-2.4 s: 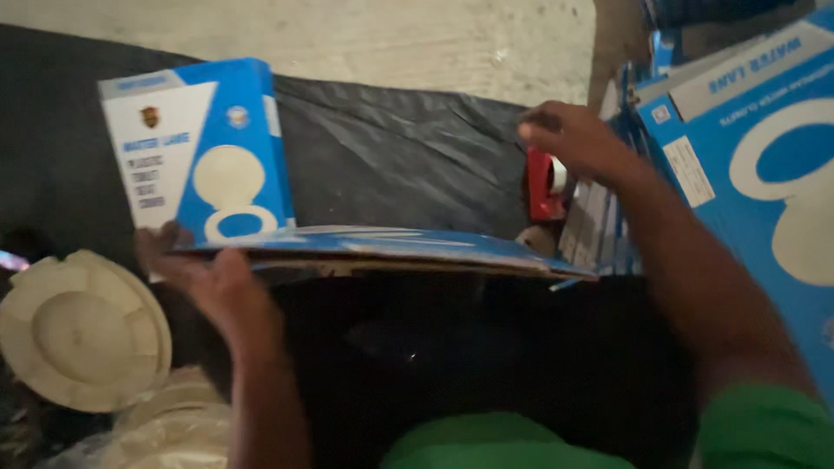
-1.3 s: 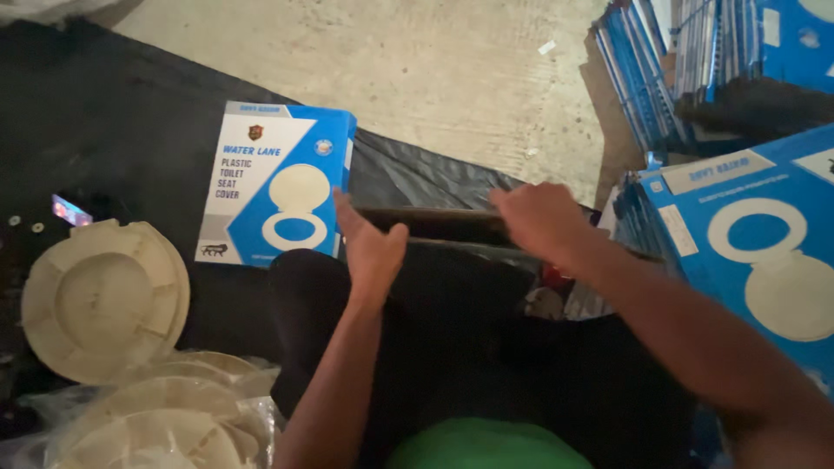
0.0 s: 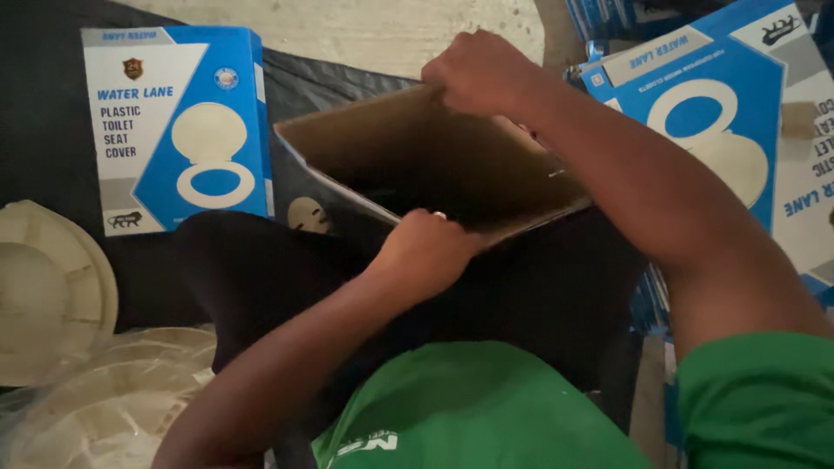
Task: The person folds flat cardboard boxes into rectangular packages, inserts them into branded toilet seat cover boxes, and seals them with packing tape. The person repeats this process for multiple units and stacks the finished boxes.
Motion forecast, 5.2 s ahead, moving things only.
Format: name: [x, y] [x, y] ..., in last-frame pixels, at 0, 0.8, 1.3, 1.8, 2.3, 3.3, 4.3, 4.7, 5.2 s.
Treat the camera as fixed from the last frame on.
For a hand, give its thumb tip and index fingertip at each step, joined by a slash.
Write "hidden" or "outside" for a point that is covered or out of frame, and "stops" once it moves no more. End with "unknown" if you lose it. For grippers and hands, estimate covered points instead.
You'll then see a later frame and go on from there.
blue and white Water Lane cardboard box: [437, 167] [433, 190] [436, 184] [434, 185] [446, 173] [453, 171] [457, 176] [457, 181] [446, 187]
left hand: [457, 248]/[464, 247] [466, 259]/[465, 251] [466, 281]/[457, 288] [523, 273]/[525, 159] [567, 268]/[538, 146] [332, 189]/[303, 143] [463, 167]/[480, 93] [503, 130]/[499, 129] [532, 158]/[519, 123]
right hand: [449, 96]/[433, 76] [523, 187]/[516, 170] [542, 153]/[537, 135] [559, 215]/[599, 187] [574, 228]/[591, 209] [566, 193]/[571, 175] [565, 211]/[590, 193] [560, 222]/[589, 196] [582, 205]/[575, 188]

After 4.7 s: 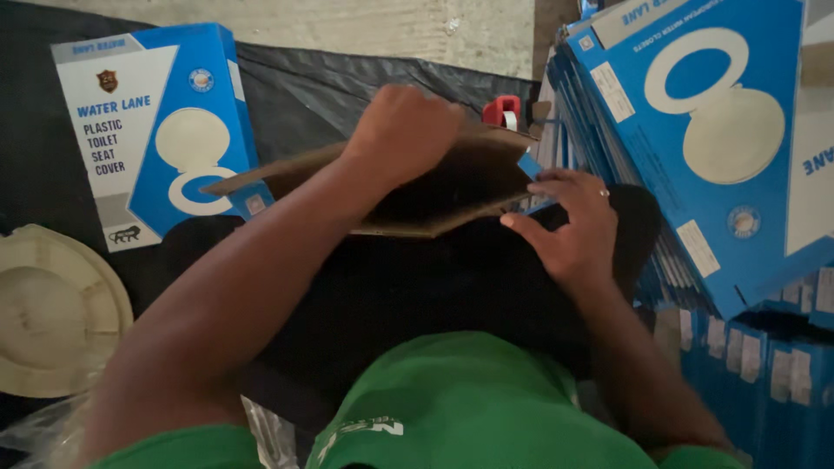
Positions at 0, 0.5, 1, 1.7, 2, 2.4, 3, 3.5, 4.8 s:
blue and white Water Lane cardboard box: [397, 189] [384, 197] [374, 186] [398, 172] [396, 174] [387, 186] [395, 182] [378, 176] [390, 133]
left hand: [441, 127]/[439, 125] [463, 163]/[446, 124] [420, 228]/[398, 235] [410, 194]/[389, 186] [394, 186]/[373, 187] [386, 192]/[372, 188] [398, 175]/[378, 174] [256, 181]/[174, 174] [287, 182]/[218, 133]
right hand: [508, 223]/[536, 193] [536, 198]/[528, 179] [528, 183]/[537, 173] [491, 184]/[510, 159] [492, 174]/[506, 154] [492, 168]/[507, 143] [488, 156]/[514, 126] [488, 150]/[514, 120] [497, 123]/[505, 90]

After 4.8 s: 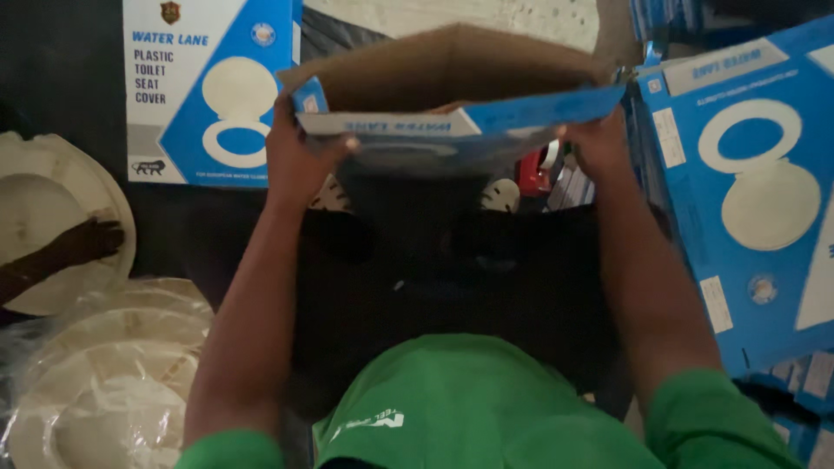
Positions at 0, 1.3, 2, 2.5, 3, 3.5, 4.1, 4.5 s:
blue and white Water Lane cardboard box: [456, 117] [442, 125] [437, 134] [430, 132] [441, 129] [418, 113] [427, 117] [430, 106]
left hand: [354, 143]/[298, 82] [330, 159]/[309, 126] [325, 144]/[278, 109] [316, 146]/[298, 126] [306, 117]/[257, 107] [296, 108]/[238, 91] [312, 103]/[241, 73] [415, 134]/[413, 86]
right hand: [554, 129]/[567, 100] [531, 143]/[541, 114] [525, 157]/[536, 135] [569, 135]/[571, 125] [549, 121]/[595, 76] [464, 143]/[465, 103] [466, 133]/[460, 102] [475, 133]/[464, 100]

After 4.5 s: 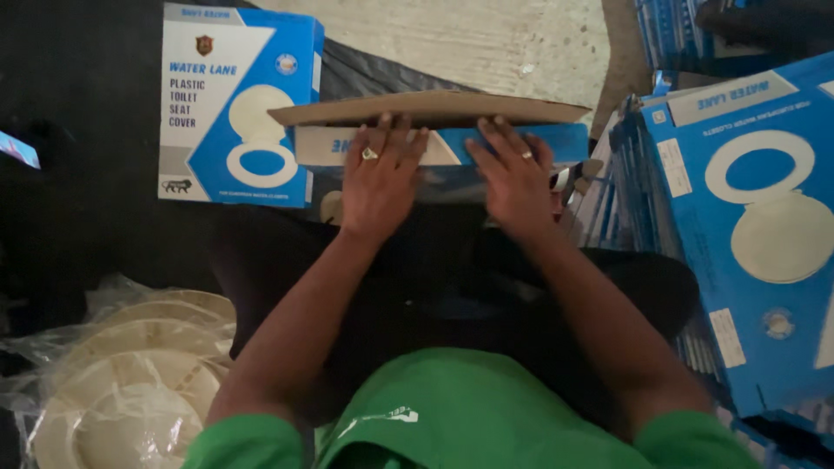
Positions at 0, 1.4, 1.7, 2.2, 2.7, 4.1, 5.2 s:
blue and white Water Lane cardboard box: [440, 147] [444, 153] [443, 157] [448, 161] [450, 160] [442, 169] [440, 166]
left hand: [426, 171]/[425, 129] [313, 125]/[305, 111] [317, 127]/[309, 111] [324, 137]/[312, 135] [330, 141]/[309, 142] [458, 163]/[467, 133] [359, 152]/[301, 126]
right hand: [483, 171]/[472, 142] [569, 128]/[583, 99] [565, 125]/[579, 112] [568, 135]/[578, 128] [567, 138]/[574, 140] [544, 130]/[555, 125] [549, 133]/[554, 113]

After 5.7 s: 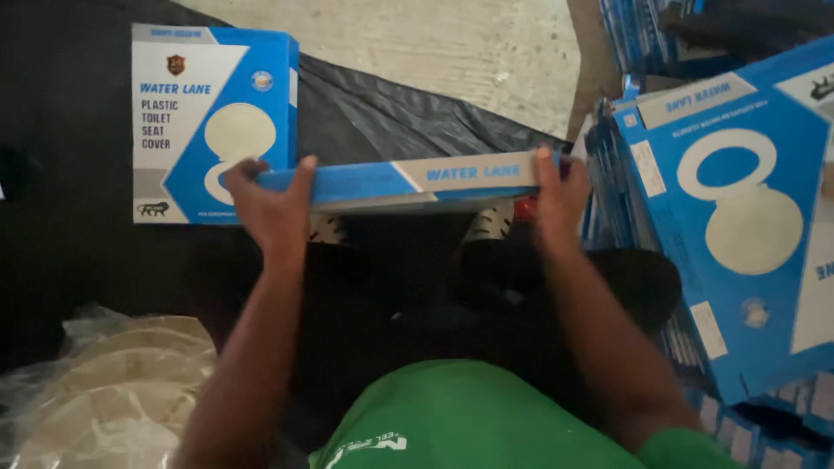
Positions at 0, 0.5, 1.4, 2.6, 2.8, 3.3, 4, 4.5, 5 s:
blue and white Water Lane cardboard box: [414, 182] [404, 191] [421, 183] [400, 180] [395, 171] [406, 175] stops
left hand: [308, 159]/[251, 157] [270, 195]/[247, 184] [296, 196]/[261, 172] [466, 190]/[469, 134] [476, 189]/[463, 136] [466, 169]/[466, 139] [440, 186]/[437, 133] [375, 191]/[363, 138] [395, 190]/[391, 132]
right hand: [543, 150]/[547, 153] [532, 169]/[549, 154] [548, 156]/[559, 133] [528, 152]/[544, 122] [523, 158]/[538, 132] [494, 184]/[499, 130] [467, 185]/[485, 135] [458, 182]/[482, 133] [441, 184]/[458, 130]

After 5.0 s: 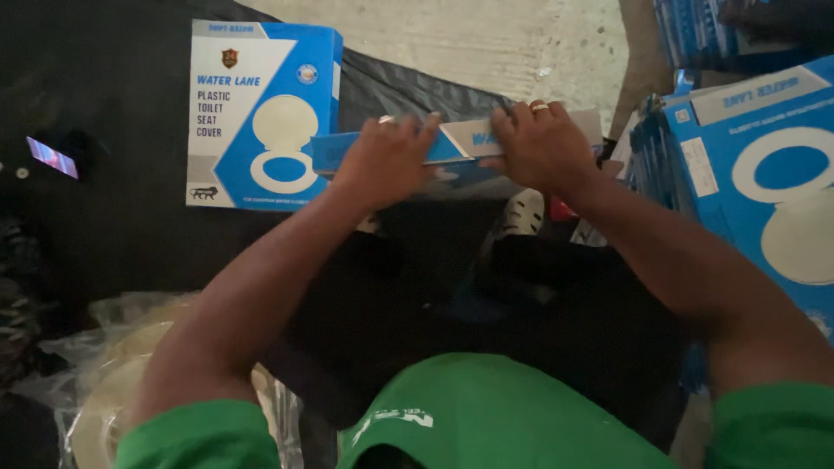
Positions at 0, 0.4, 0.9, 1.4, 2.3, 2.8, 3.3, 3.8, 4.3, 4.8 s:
blue and white Water Lane cardboard box: [456, 154] [452, 158] [444, 158] [464, 162] [473, 152] [465, 155] [463, 156] [468, 155] [474, 151] [465, 131]
left hand: [439, 170]/[437, 113] [477, 157]/[485, 113] [497, 166]/[498, 111] [488, 157]/[492, 100] [487, 163]/[489, 98] [477, 163]/[478, 99] [472, 165]/[474, 101] [461, 166]/[466, 101] [472, 162]/[476, 100] [494, 151]/[489, 90]
right hand: [484, 166]/[503, 112] [482, 168]/[503, 110] [510, 165]/[541, 123] [635, 187]/[634, 181] [580, 202]/[582, 207] [584, 198]/[590, 202] [586, 203]/[582, 203] [567, 218]/[566, 218] stops

